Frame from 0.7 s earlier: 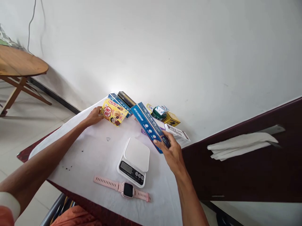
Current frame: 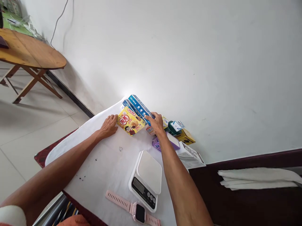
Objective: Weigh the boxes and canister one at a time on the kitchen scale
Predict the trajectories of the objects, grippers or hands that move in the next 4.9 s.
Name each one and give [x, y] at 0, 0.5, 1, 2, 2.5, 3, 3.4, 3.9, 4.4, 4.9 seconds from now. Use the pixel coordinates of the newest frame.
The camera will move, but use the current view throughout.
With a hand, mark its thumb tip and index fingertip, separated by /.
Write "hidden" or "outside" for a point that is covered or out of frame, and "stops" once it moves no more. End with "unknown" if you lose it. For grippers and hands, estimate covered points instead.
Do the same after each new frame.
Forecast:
yellow snack box: [130, 122] [130, 122] [130, 122] [130, 122] [130, 122] [130, 122] [130, 122] [130, 122] [132, 119] [127, 113]
purple box: [165, 142] [165, 142] [165, 142] [165, 142] [165, 146] [175, 171] [170, 178] [167, 170] [148, 136] [141, 127]
left hand: [116, 128]/[119, 120] [116, 128]/[119, 119] [124, 128]/[124, 126] [123, 134]/[126, 124] [123, 137]/[127, 127] [123, 137]/[126, 129] [124, 137]/[128, 129] [129, 139]/[138, 131] [130, 133]/[135, 123] [124, 126]/[123, 112]
right hand: [145, 114]/[148, 113] [143, 117]/[149, 114] [155, 138]/[158, 135] [172, 149]/[177, 137] [163, 147]/[169, 138] [169, 168]/[176, 155] [166, 179]/[172, 155] [168, 174]/[175, 159] [148, 139]/[155, 131] [142, 129]/[151, 123]

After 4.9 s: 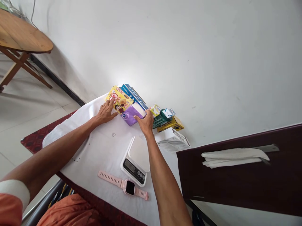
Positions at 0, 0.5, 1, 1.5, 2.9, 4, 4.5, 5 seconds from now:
yellow snack box: [119, 100] [121, 100] [126, 98] stops
white Super Meal box: [173, 139] [173, 139] [169, 138] [170, 140] [155, 155] [119, 106] stops
left hand: [117, 113]/[116, 100] [115, 108]/[110, 93] [114, 110]/[109, 96] [113, 112]/[111, 99] [114, 131]/[114, 121] [114, 143]/[113, 143] stops

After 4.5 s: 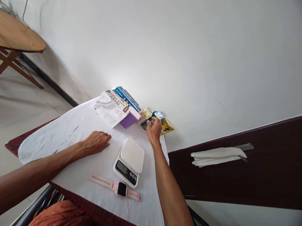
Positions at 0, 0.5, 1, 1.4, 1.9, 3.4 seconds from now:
yellow and white soap box: [147, 112] [147, 111] [146, 109] [146, 113] [155, 130] [147, 133]
orange box: [141, 119] [141, 121] [140, 123] [140, 124] [144, 135] [145, 136]
right hand: [147, 120]/[150, 116] [143, 110]/[151, 110] [141, 111]/[149, 110] [143, 116]/[150, 111] [153, 134]/[159, 127] [148, 138]/[153, 131]

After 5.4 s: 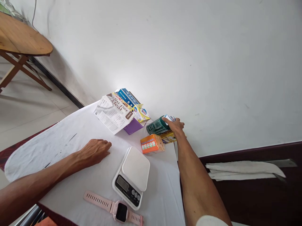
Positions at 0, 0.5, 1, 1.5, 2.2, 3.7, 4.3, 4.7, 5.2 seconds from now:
orange box: [152, 144] [152, 144] [152, 144] [152, 144] [152, 144] [150, 145] [163, 155] [153, 171] [149, 173]
blue and white soap box: [169, 119] [167, 142] [139, 169] [140, 163] [145, 108] [143, 109] stops
right hand: [162, 119]/[173, 118] [156, 146]/[173, 134] [137, 181]/[143, 160] [132, 167]/[143, 158] [141, 112]/[150, 105] [151, 142]/[163, 142] [159, 154]/[176, 152] [152, 174]/[165, 163] [154, 178]/[167, 160]

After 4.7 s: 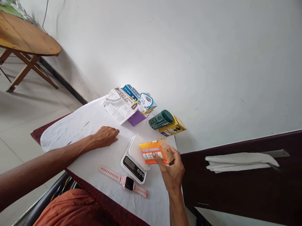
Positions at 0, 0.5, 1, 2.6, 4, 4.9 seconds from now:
orange box: [156, 152] [152, 153] [151, 152] [106, 110] stops
dark green canister: [161, 120] [161, 120] [161, 120] [161, 120] [164, 122] [159, 149]
right hand: [155, 153]/[167, 146] [157, 154]/[168, 143] [149, 151]/[159, 144] [119, 120]/[122, 113] [165, 117]/[178, 120] [159, 150]/[177, 133]

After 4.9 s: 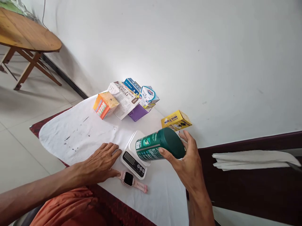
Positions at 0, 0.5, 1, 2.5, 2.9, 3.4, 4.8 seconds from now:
dark green canister: [159, 145] [145, 130] [119, 117] [123, 115] stops
yellow WATER box: [176, 121] [176, 121] [176, 121] [176, 119] [174, 125] [167, 144] [170, 143]
left hand: [122, 172]/[122, 157] [123, 178]/[126, 154] [121, 179]/[125, 154] [121, 174]/[128, 149] [122, 174]/[129, 150] [123, 176]/[128, 156] [166, 158]/[159, 131]
right hand: [159, 146]/[180, 128] [142, 130]/[165, 114] [113, 113]/[132, 99] [177, 114]/[192, 116] unknown

